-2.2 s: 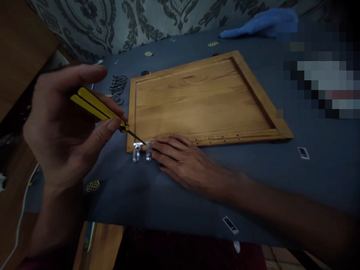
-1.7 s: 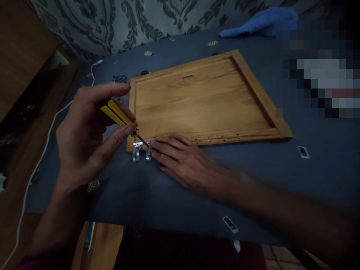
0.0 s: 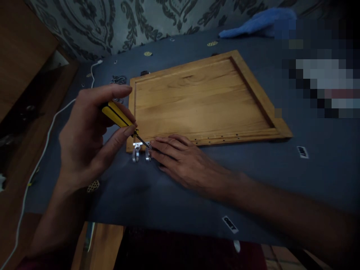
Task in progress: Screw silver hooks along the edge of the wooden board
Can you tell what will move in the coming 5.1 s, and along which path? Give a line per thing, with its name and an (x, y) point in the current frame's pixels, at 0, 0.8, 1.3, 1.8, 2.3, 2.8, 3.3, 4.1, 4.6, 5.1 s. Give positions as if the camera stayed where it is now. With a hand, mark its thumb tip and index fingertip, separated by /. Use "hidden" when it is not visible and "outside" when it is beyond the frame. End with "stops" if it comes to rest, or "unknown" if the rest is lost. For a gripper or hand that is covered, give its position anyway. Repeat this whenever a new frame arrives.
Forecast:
yellow and black screwdriver: (127, 125) (129, 128) (125, 128) (110, 112) (120, 118) (123, 123) (121, 122) (125, 123) (126, 125) (121, 123)
left hand: (140, 130)/(137, 85) (142, 129)/(125, 83) (137, 136)/(137, 93) (125, 115)/(107, 70) (140, 135)/(125, 79) (141, 130)/(125, 84) (135, 127)/(119, 76) (137, 128)/(126, 87) (144, 139)/(127, 87) (138, 136)/(121, 84)

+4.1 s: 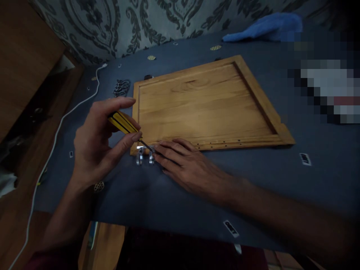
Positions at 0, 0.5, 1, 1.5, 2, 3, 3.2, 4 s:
yellow and black screwdriver: (132, 131) (133, 133) (128, 133) (126, 129) (132, 131) (133, 132) (132, 133) (131, 138)
left hand: (142, 135)/(134, 99) (149, 145)/(135, 101) (143, 143)/(131, 99) (144, 136)/(129, 96) (149, 142)/(138, 102) (143, 140)/(141, 108) (142, 134)/(137, 119) (145, 135)/(142, 123)

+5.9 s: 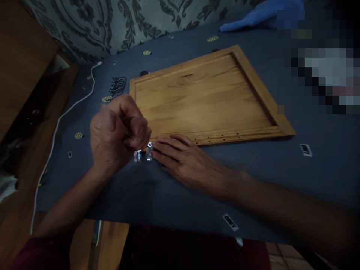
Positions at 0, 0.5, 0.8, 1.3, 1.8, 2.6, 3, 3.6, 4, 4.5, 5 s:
yellow and black screwdriver: (128, 131) (127, 125) (128, 127) (127, 126) (126, 125) (131, 124) (131, 123) (110, 117) (124, 124) (130, 127) (130, 127)

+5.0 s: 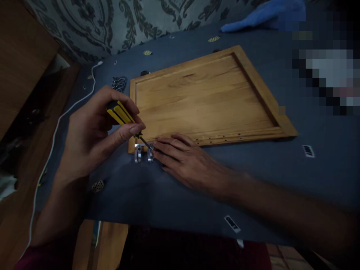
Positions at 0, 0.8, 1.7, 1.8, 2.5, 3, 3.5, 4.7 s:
yellow and black screwdriver: (132, 127) (132, 129) (133, 134) (134, 134) (122, 131) (125, 132) (125, 134) (139, 131)
left hand: (145, 128)/(138, 112) (145, 132)/(144, 118) unknown

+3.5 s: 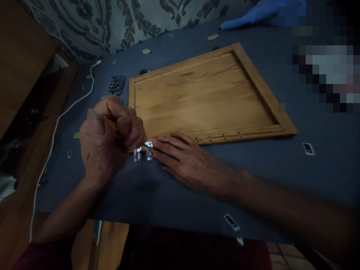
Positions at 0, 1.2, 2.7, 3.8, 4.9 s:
yellow and black screwdriver: (123, 133) (137, 130) (153, 122) (186, 96) (189, 97)
right hand: (160, 161)/(150, 152) (161, 162)/(149, 152) (168, 144)/(171, 152) (197, 104)/(191, 106) (194, 108)/(187, 111)

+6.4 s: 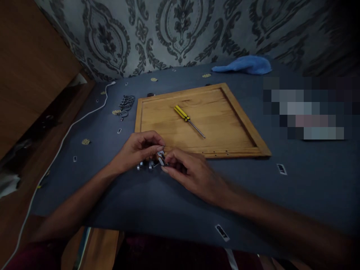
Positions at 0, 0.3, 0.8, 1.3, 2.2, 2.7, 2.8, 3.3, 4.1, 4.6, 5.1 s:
left hand: (170, 148)/(163, 148) (162, 143)/(162, 140) (166, 175)/(164, 156) (168, 171)/(162, 157) (163, 169)/(159, 157) (163, 168)/(162, 157) (163, 168)/(163, 155) (163, 168)/(163, 157) (163, 166)/(164, 157) (166, 170)/(166, 153) (153, 143)/(155, 146)
right hand: (164, 166)/(167, 168) (162, 170)/(166, 178) (163, 167)/(166, 175) (164, 167)/(165, 175) (171, 159)/(167, 159) (173, 162)/(165, 161) (172, 163)/(164, 161) (173, 163)/(163, 164) stops

